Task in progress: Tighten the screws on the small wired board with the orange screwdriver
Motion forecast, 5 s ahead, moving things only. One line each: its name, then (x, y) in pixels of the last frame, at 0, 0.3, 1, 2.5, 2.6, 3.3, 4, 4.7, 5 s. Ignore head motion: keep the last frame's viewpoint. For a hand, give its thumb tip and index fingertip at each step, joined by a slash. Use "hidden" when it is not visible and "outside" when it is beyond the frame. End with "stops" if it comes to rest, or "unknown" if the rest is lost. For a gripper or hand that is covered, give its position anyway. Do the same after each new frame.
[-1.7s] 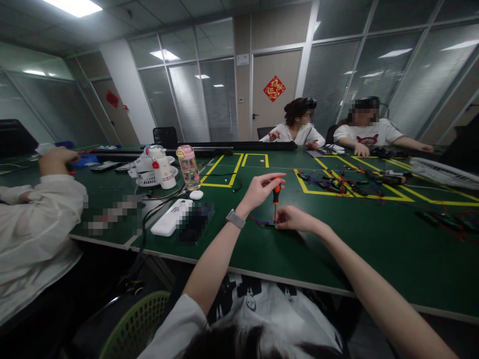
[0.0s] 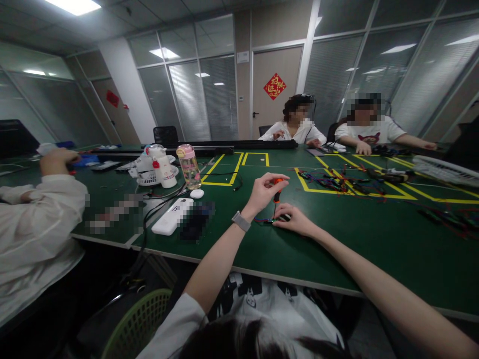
small wired circuit board: (272, 222) (273, 221) (273, 215) stops
right hand: (273, 224)/(274, 223) (272, 223)/(272, 222) (273, 217)/(274, 216) (274, 217)/(274, 216) (274, 217)/(273, 215) (274, 217)/(271, 215) (278, 218)/(274, 214) (239, 231)/(229, 222) (202, 231)/(194, 222)

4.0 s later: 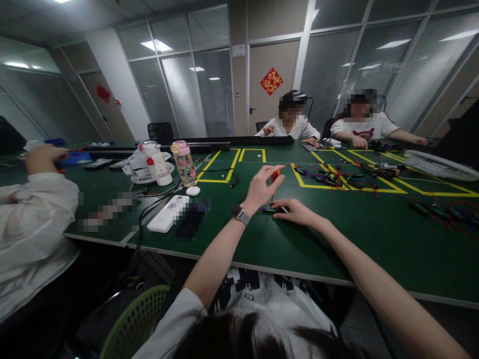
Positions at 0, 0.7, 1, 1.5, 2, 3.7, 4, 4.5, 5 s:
left hand: (282, 177)/(285, 168) (278, 173)/(283, 167) (279, 173)/(284, 167) (280, 174)/(285, 168) (281, 174)/(286, 168) (274, 173)/(282, 167) stops
right hand: (275, 214)/(271, 210) (236, 228)/(225, 218) (199, 228)/(191, 219) (190, 245)/(182, 230) (197, 244)/(187, 223) (274, 208)/(274, 206) unknown

